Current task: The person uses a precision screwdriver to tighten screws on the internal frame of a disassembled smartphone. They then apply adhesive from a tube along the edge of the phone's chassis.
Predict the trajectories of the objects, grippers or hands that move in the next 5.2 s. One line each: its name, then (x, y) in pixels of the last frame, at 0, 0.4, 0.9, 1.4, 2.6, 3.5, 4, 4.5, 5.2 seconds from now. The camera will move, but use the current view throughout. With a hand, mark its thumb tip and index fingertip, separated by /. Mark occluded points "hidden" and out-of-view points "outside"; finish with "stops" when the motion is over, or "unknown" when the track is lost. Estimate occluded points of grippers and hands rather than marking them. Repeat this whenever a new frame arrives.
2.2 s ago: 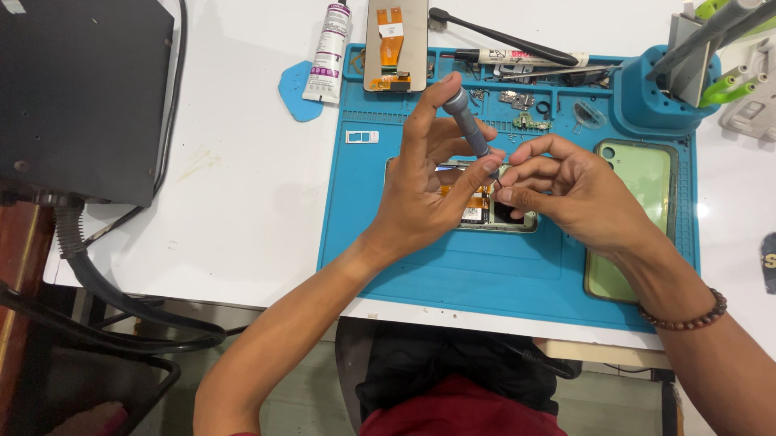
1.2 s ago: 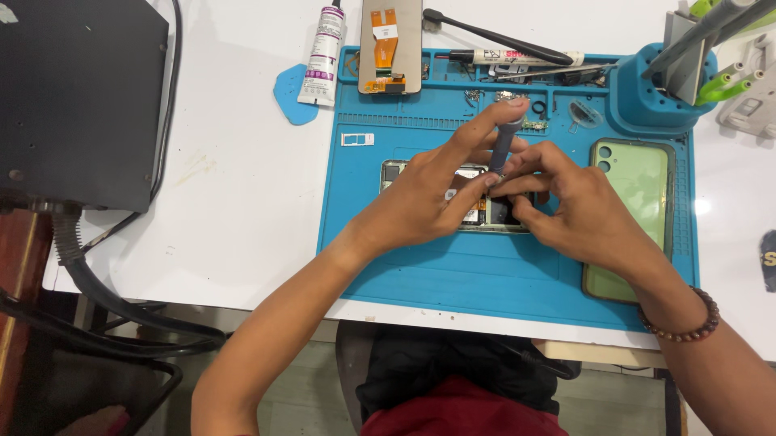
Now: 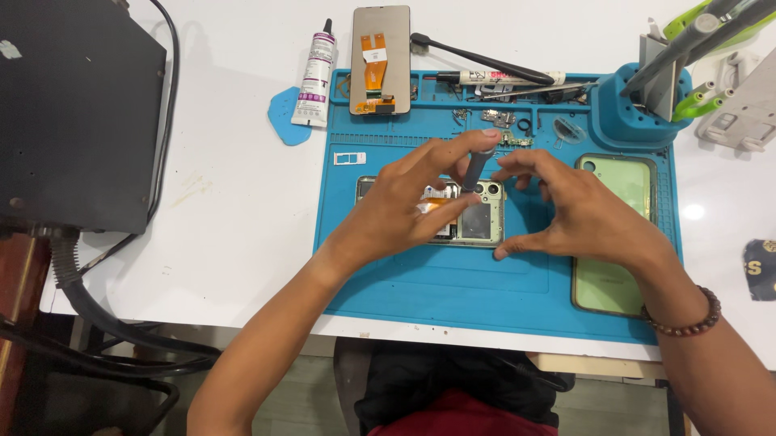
grey-blue precision screwdriver: (477, 167) (473, 175) (474, 174) (474, 173) (475, 169) (441, 141) (449, 145) (466, 182) (475, 204)
left hand: (476, 205)/(490, 132) (472, 212)/(487, 143) (479, 218)/(487, 146) (483, 212)/(491, 138) (477, 205)/(490, 129) (465, 180)/(419, 93) (467, 186)/(435, 101) (466, 222)/(474, 140) (463, 234)/(492, 167)
right hand: (500, 262)/(502, 164) (522, 171)/(523, 155) (515, 155)/(529, 147) (517, 179)/(518, 167) (487, 215)/(492, 182) (483, 209)/(496, 176) (479, 209)/(492, 178) (486, 234)/(477, 202) (485, 235)/(479, 189)

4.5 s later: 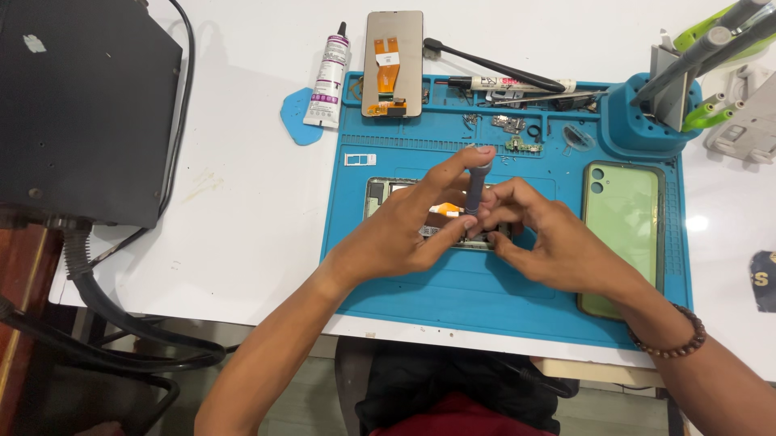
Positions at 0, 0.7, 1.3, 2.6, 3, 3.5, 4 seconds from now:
grey-blue precision screwdriver: (475, 189) (483, 211) (483, 212) (485, 211) (487, 217) (482, 209) (485, 217)
left hand: (473, 228)/(485, 148) (470, 240)/(501, 176) (483, 244)/(497, 186) (485, 243)/(506, 178) (478, 247)/(506, 185) (482, 242)/(502, 173) (469, 247)/(496, 188)
right hand: (492, 241)/(484, 209) (491, 242)/(487, 197) (482, 243)/(481, 176) (516, 175)/(517, 161) (506, 178)/(521, 169) (532, 175)/(544, 162) (526, 205)/(528, 187)

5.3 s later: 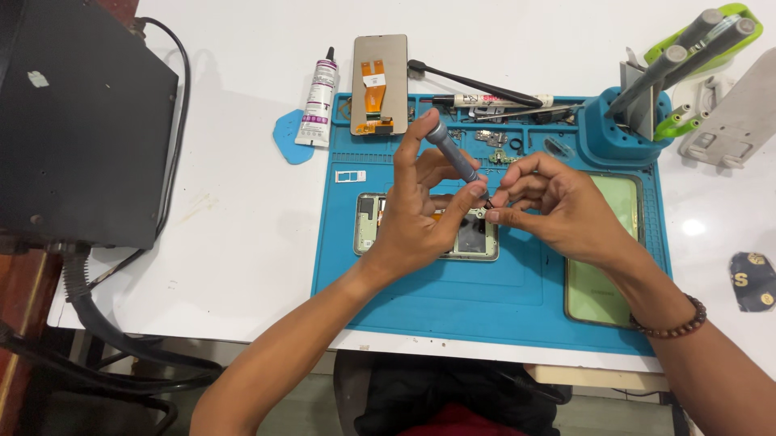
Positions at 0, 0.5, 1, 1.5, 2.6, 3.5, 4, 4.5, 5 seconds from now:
grey-blue precision screwdriver: (453, 154) (454, 156) (499, 147) (505, 153) (512, 155) stops
left hand: (479, 193)/(431, 113) (479, 195)/(433, 114) (503, 190)/(501, 107) (506, 190)/(512, 123) (510, 182)/(524, 127) (515, 190)/(534, 121) (517, 192)/(532, 118) (509, 198)/(516, 128) (513, 193)/(522, 127)
right hand: (497, 215)/(506, 191) (498, 212)/(505, 191) (505, 207)/(513, 182) (523, 202)/(516, 174) (497, 199)/(495, 162) (500, 268)/(512, 184) (499, 260)/(503, 171) (519, 198)/(518, 186) (511, 186)/(519, 176)

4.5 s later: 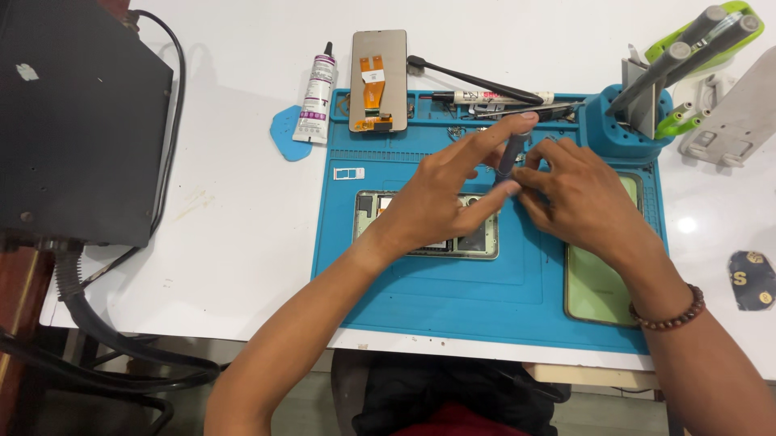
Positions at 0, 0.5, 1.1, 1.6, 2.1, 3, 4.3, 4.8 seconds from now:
grey-blue precision screwdriver: (509, 156) (514, 157) (456, 129) (476, 141) (492, 151) (500, 168) (490, 164) (488, 163)
left hand: (512, 196)/(521, 125) (515, 190)/(526, 124) (479, 161)/(430, 83) (496, 175)/(462, 96) (497, 188)/(493, 113) (500, 199)/(515, 134) (503, 194)/(508, 122) (492, 199)/(504, 121)
right hand: (521, 196)/(520, 184) (512, 184)/(521, 173) (511, 199)/(511, 177) (502, 203)/(511, 162) (503, 208)/(506, 169) (503, 204)/(509, 154) (492, 269)/(498, 156) (488, 272)/(491, 170)

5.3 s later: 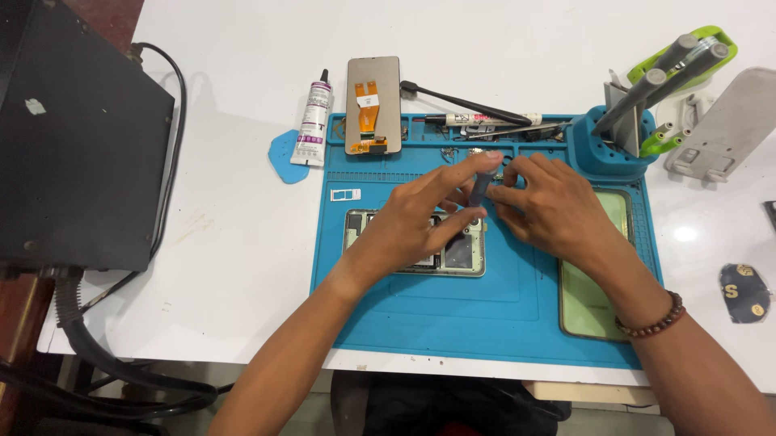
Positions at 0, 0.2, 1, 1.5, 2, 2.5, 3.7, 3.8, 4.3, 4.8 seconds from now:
grey-blue precision screwdriver: (480, 189) (482, 192) (482, 182) (471, 174) (453, 159) (474, 178) (492, 217) stops
left hand: (488, 220)/(498, 151) (488, 230)/(497, 156) (491, 216)/(496, 143) (482, 208)/(476, 135) (476, 194)/(433, 116) (481, 215)/(474, 134) (490, 249)/(511, 194) (479, 240)/(510, 188) (494, 246)/(512, 185) (484, 249)/(504, 199)
right hand: (502, 210)/(495, 197) (500, 208)/(495, 193) (505, 210)/(510, 199) (494, 231)/(489, 199) (494, 223)/(495, 186) (491, 243)/(487, 198) (500, 252)/(484, 200) (499, 253)/(484, 198) (485, 256)/(476, 210) (495, 260)/(486, 211)

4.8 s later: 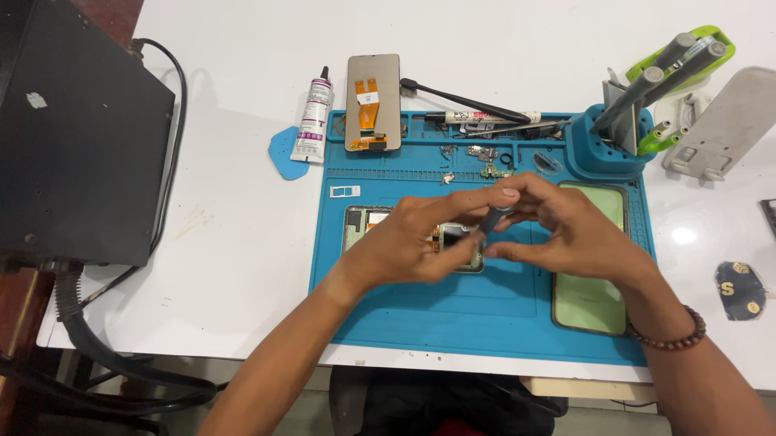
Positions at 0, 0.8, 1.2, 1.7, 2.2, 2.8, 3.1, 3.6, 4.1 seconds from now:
grey-blue precision screwdriver: (492, 218) (486, 213) (484, 213) (489, 211) (482, 209) (488, 209) (448, 162) (448, 163) (458, 169)
left hand: (483, 245)/(502, 195) (489, 252)/(505, 175) (486, 245)/(505, 179) (484, 243)/(508, 180) (486, 240)/(501, 176) (485, 238)/(503, 175) (473, 197)/(433, 120) (473, 199)/(435, 124) (477, 206)/(447, 129)
right hand: (494, 256)/(485, 207) (477, 280)/(482, 203) (491, 266)/(484, 192) (502, 205)/(509, 182) (497, 198)/(507, 181) (498, 216)/(499, 194) stops

